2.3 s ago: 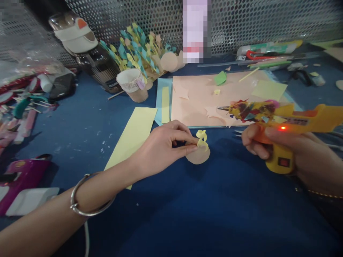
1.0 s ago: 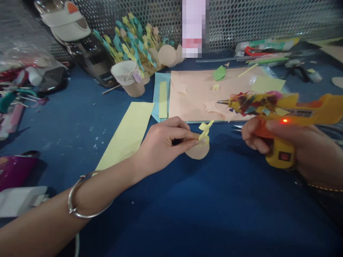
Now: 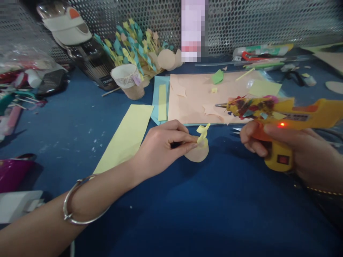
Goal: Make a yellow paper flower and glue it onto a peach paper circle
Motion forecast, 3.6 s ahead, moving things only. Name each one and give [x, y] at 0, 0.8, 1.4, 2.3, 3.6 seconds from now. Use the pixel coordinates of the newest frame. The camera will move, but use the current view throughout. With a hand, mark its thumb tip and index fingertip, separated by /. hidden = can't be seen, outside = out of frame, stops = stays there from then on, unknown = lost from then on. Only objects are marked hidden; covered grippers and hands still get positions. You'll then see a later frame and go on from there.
left hand: [195, 144]/[198, 144] [194, 145]/[198, 144] [193, 145]/[198, 144] [193, 145]/[198, 143] [182, 136]/[191, 136]

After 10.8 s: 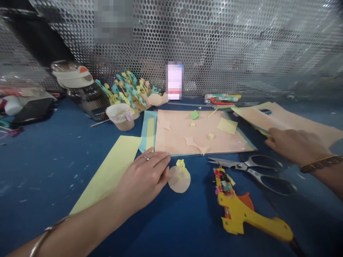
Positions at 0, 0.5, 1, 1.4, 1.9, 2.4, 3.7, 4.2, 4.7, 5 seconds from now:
yellow hot glue gun: [237, 208] [237, 208] [237, 208] [237, 208] [237, 208] [237, 208] [237, 208] [237, 208] [233, 174] [229, 151]
small yellow paper star flower: [211, 136] [211, 136] [211, 136] [211, 136] [211, 136] hidden [204, 163] [167, 133] [166, 137] [174, 149]
stack of peach and yellow paper sheets: [289, 123] [289, 124] [245, 128] stops
left hand: [169, 168]/[172, 159] [168, 168]/[172, 160] [172, 170]/[177, 166] [177, 176]/[182, 176] [179, 180]/[183, 180] [179, 179]/[182, 179] [207, 176]/[211, 155] [170, 141]/[169, 132] [169, 144]/[167, 137] [176, 152]/[173, 148]
right hand: [268, 139]/[274, 143] [248, 132]/[248, 124] [208, 172]/[199, 169] [203, 175]/[196, 171] [192, 180]/[189, 175] [206, 153]/[204, 151] [213, 173]/[218, 164] [258, 232]/[240, 190] unknown

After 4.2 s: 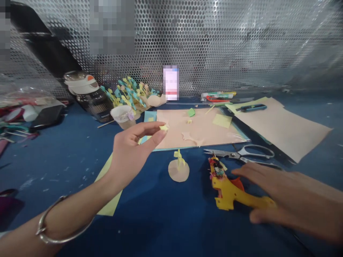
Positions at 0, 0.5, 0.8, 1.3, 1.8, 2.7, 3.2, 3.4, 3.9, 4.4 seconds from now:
yellow hot glue gun: [229, 191] [221, 158] [215, 137] [211, 141] [209, 143] stops
small yellow paper star flower: [164, 128] [164, 133] [170, 141] stops
left hand: [165, 131]/[164, 125] [166, 136]/[164, 131] [172, 143]/[170, 140] [172, 144]/[172, 140] [172, 145]/[172, 139] [173, 146]/[171, 142] stops

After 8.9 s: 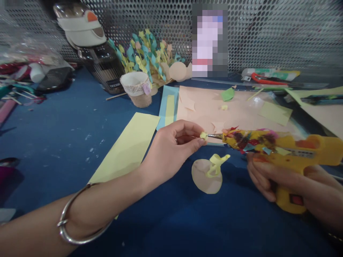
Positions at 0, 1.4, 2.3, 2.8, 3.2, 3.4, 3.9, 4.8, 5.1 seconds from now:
yellow hot glue gun: [288, 156] [286, 156] [300, 225] stops
peach paper circle with yellow stem: [207, 175] [207, 175] [207, 175] [207, 175] [211, 176] [209, 175] [208, 175] [221, 177] [222, 176]
small yellow paper star flower: [204, 136] [204, 135] [268, 134] hidden [315, 151] [292, 155] [275, 156] [259, 168] [254, 171]

